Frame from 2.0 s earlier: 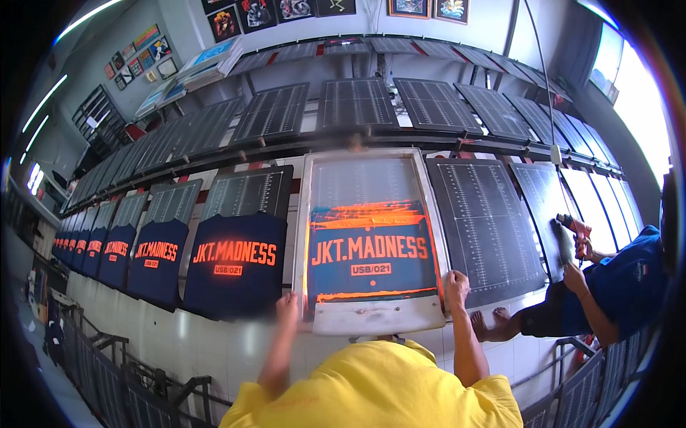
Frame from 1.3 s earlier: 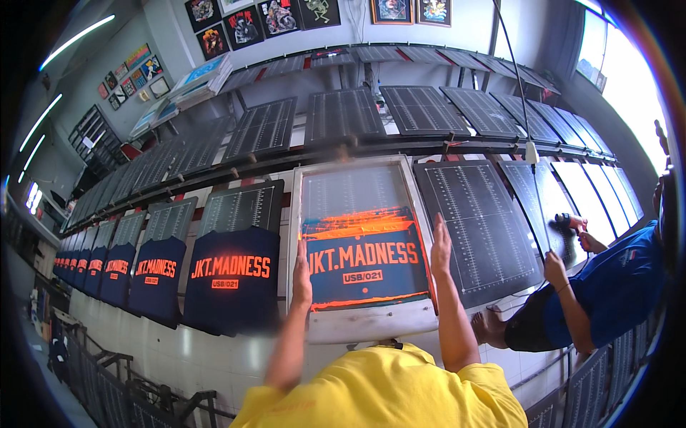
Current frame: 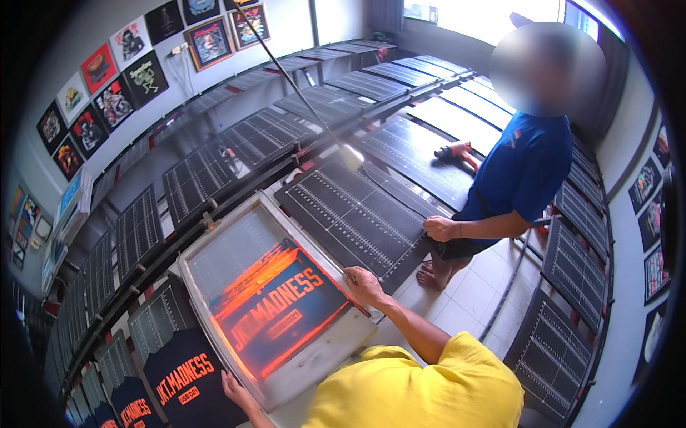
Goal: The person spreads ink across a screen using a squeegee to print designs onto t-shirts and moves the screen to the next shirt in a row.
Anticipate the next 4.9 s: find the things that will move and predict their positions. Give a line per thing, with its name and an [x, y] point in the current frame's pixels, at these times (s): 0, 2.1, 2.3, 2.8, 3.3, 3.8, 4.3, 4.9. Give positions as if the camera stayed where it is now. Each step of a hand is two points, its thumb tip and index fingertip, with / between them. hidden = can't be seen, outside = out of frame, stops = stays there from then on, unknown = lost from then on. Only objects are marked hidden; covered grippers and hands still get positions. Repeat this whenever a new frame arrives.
left hand: [228, 376]/[224, 369] [242, 384]/[236, 381] [246, 380]/[237, 379] [241, 381]/[233, 377] [205, 337]/[200, 321] unknown
right hand: [346, 277]/[345, 272] [359, 289]/[353, 280] [356, 288]/[351, 279] [355, 288]/[354, 276] [294, 274]/[290, 257] [291, 259]/[286, 244] [238, 278]/[230, 263] [272, 232]/[272, 215]

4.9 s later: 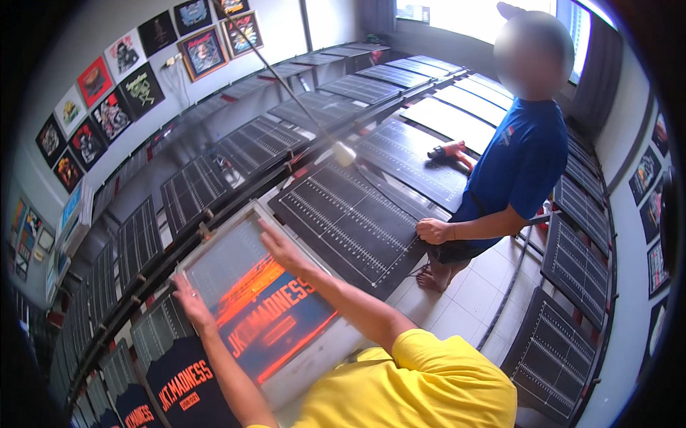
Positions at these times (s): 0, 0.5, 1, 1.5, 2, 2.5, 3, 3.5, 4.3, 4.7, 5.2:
left hand: [171, 295]/[174, 276] [192, 360]/[195, 351] [244, 392]/[243, 388] [246, 391]/[242, 388] [246, 392]/[242, 389] [247, 395]/[245, 394] [231, 376]/[232, 376] [236, 335]/[240, 345] [205, 329]/[207, 322] [207, 323]/[213, 329] [185, 329]/[192, 328]
right hand: [259, 239]/[258, 222] [276, 273]/[273, 268] [354, 291]/[352, 284] [355, 287]/[354, 283] [355, 287]/[354, 284] [355, 285]/[354, 282] [335, 282]/[335, 279] [286, 303]/[290, 303] [271, 274]/[271, 272] [269, 284]/[275, 287] [251, 278]/[252, 270]

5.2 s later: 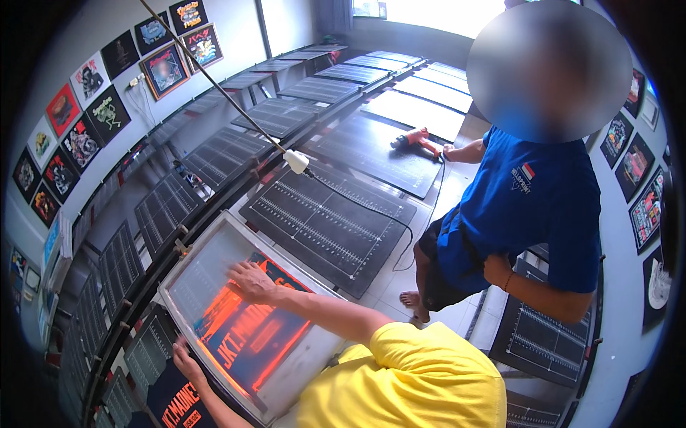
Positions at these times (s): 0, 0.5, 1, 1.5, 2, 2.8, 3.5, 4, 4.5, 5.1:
wide pale squeegee: [298, 372] [298, 372] [298, 372] [298, 372] [298, 372] [295, 370] [261, 336] [230, 299] [233, 307] [251, 316]
left hand: [174, 346]/[181, 344] [183, 366]/[195, 373] [222, 396]/[218, 391] [241, 403]/[246, 404] [241, 400]/[249, 409] [308, 405]/[319, 404] [317, 374]/[334, 379] [321, 377]/[333, 382] unknown
right hand: [230, 286]/[230, 278] [237, 309]/[240, 304] [301, 281]/[297, 272] [334, 288]/[333, 283] [335, 284]/[335, 283] [331, 354]/[310, 352] [282, 324]/[272, 318] [244, 292]/[238, 285] [246, 300]/[243, 297] [263, 306]/[259, 302]

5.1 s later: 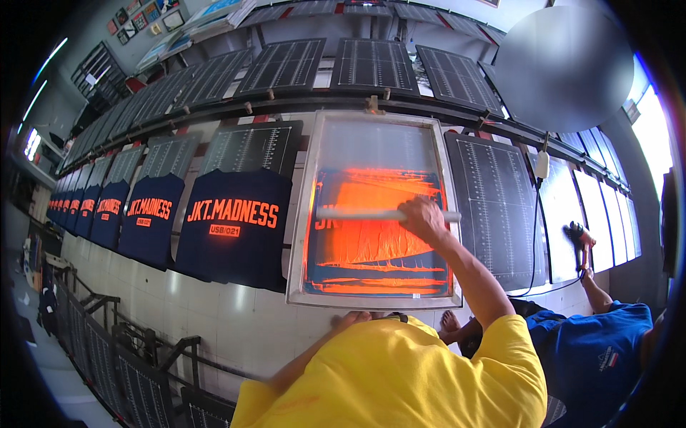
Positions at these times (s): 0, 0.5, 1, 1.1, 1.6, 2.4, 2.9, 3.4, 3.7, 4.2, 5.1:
wide pale squeegee: [387, 215] [387, 234] [387, 272] [387, 277] [386, 286] [385, 294] stops
right hand: [404, 220]/[404, 213] [403, 239]/[403, 234] [404, 282]/[403, 272] [406, 284]/[404, 275] [404, 295]/[403, 287] [435, 281]/[442, 268] [458, 265]/[457, 260] [457, 264]/[458, 260] [436, 252]/[440, 237] [422, 238]/[430, 244] [459, 263]/[458, 252]

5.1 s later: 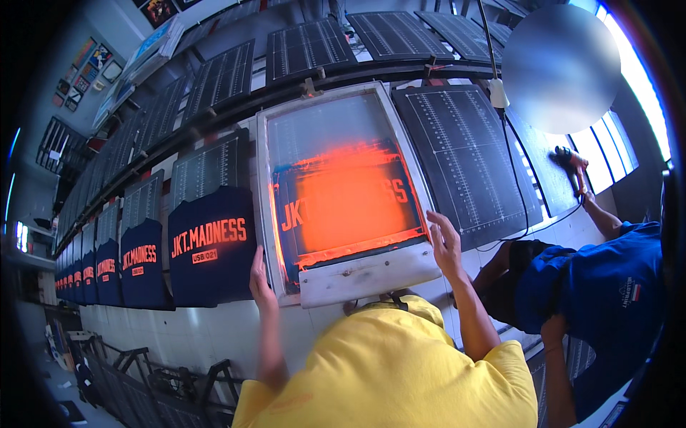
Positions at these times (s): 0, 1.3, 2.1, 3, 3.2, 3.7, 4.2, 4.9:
left hand: [251, 269]/[256, 250] [250, 217]/[258, 191] [239, 241]/[245, 228] [270, 263]/[268, 260] [270, 266]/[267, 262] [275, 268]/[272, 264] [273, 279]/[271, 275] [307, 307]/[312, 284]
right hand: [436, 224]/[433, 211] [418, 181]/[414, 165] [434, 199]/[436, 189] [438, 220]/[437, 215] [438, 217]/[437, 214] [446, 215]/[446, 209] [445, 228]/[444, 219] [438, 278]/[423, 254]

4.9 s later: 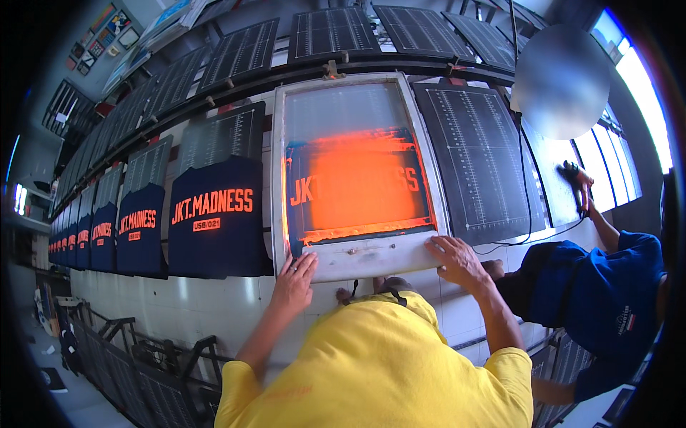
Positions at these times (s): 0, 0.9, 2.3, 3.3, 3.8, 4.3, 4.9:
wide pale squeegee: [372, 258] [375, 250] [412, 266] stops
left hand: [308, 285]/[316, 261] [308, 263]/[312, 250] [305, 224]/[310, 225] [309, 249]/[313, 247] [312, 250]/[316, 249] [313, 244]/[315, 243] [316, 247]/[320, 245]
right hand: [440, 270]/[430, 244] [436, 250]/[433, 238] [365, 206]/[374, 205] [478, 180]/[478, 190] [458, 185]/[460, 193] [461, 205]/[462, 212] [477, 165]/[474, 176]

